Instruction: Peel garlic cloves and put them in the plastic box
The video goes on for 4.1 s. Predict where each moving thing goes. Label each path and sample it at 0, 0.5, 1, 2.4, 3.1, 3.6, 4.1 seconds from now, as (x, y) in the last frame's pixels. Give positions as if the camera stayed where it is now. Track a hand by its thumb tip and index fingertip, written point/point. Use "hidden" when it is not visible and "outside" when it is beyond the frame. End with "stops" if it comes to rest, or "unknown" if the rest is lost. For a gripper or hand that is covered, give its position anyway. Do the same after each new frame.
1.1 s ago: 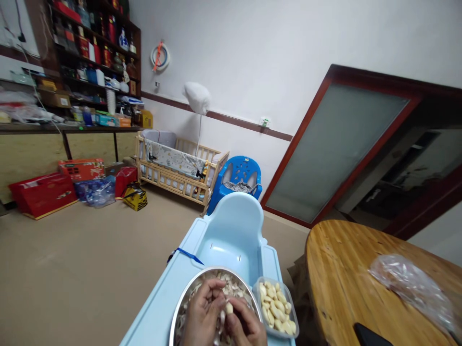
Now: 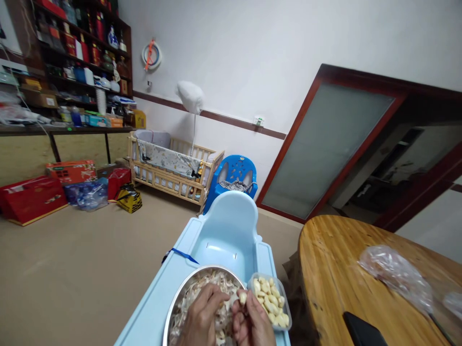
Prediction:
pale garlic clove: (243, 298) (234, 307) (228, 310) (225, 315) (228, 316) (221, 294) (217, 289)
left hand: (216, 301)/(233, 300) (229, 308)/(243, 305) (222, 319)/(228, 312) (225, 322)/(234, 320) (226, 324)/(234, 322) (225, 296)/(225, 291) (220, 288)/(220, 287)
right hand: (246, 290)/(239, 294) (239, 289)/(221, 317) (235, 309)/(233, 308) (232, 312)/(229, 321) (237, 311)/(237, 324) (235, 312)/(231, 319) (228, 315)/(222, 325)

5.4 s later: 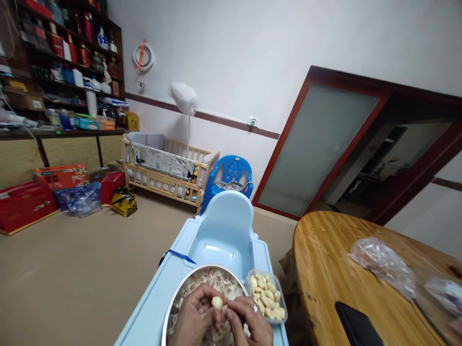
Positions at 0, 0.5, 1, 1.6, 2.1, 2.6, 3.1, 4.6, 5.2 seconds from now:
pale garlic clove: (217, 303) (215, 306) (217, 306) (270, 299) hidden hidden hidden hidden hidden
left hand: (227, 307)/(218, 302) (219, 308)/(222, 303) (213, 309)/(221, 294) (202, 306)/(205, 294) (191, 302)/(198, 290) (202, 318)/(213, 310) (208, 326)/(211, 316) (201, 308)/(220, 285) (194, 313)/(218, 287)

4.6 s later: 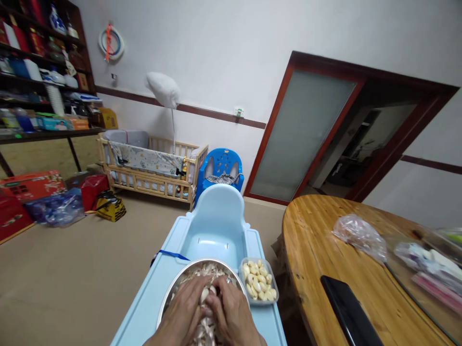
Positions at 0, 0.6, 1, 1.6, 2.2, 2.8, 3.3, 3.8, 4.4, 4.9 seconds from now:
garlic clove with brownish skin: hidden hidden hidden (222, 300) (214, 303) (214, 307) (213, 301) (202, 284) (213, 296) (213, 297)
left hand: (195, 302)/(213, 277) (189, 308)/(211, 280) (195, 305)/(209, 280) (212, 304)/(228, 285) (214, 300)/(219, 305) (212, 306)/(219, 302) (213, 294)/(212, 298) (205, 281)/(204, 284) (212, 290)/(219, 291) (212, 290)/(220, 294)
right hand: (213, 294)/(210, 295) (214, 296)/(213, 296) (219, 294)/(217, 290) (227, 289)/(223, 295) (222, 305)/(218, 310) (225, 302)/(221, 311) (223, 306)/(217, 321) unknown

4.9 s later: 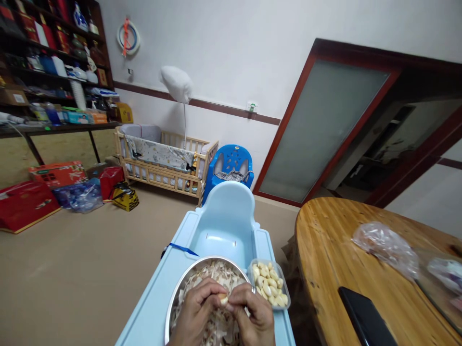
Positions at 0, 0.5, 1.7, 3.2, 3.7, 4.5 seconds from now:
garlic clove with brownish skin: (223, 299) (223, 299) (220, 291) (181, 292) (198, 294) (205, 297)
left hand: (221, 291)/(230, 296) (222, 291)/(228, 297) (221, 285)/(221, 284) (181, 289)/(188, 278) (199, 292)/(204, 283) (203, 297)/(209, 284)
right hand: (230, 301)/(227, 309) (231, 300)/(229, 312) (228, 300)/(223, 311) (221, 318)/(208, 302) (218, 336)/(196, 307) (211, 337)/(212, 310)

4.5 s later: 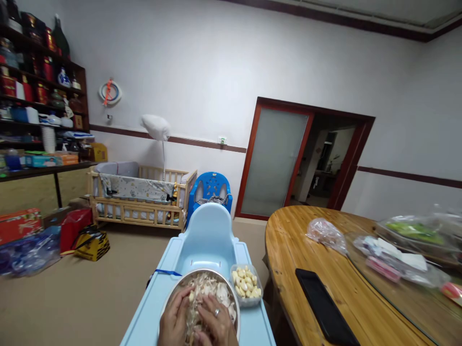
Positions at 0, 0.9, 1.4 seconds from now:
garlic clove with brownish skin: (191, 296) (206, 262) (204, 266)
left hand: (190, 293)/(194, 288) (205, 255)/(210, 262) (206, 263)/(212, 262)
right hand: (199, 331)/(198, 308) (212, 261)/(209, 266) (209, 266)/(207, 269)

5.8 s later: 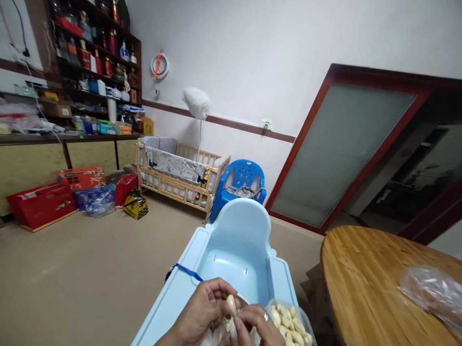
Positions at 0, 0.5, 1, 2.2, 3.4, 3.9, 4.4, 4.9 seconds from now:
garlic clove with brownish skin: (231, 304) (232, 310) (230, 310) (229, 313) (232, 313) stops
left hand: (238, 307)/(234, 296) (238, 317)/(235, 303) (236, 327)/(235, 288) (232, 332)/(236, 294) (236, 305)/(242, 303) (235, 325)/(242, 311) (234, 327)/(242, 317) (238, 321)/(239, 312)

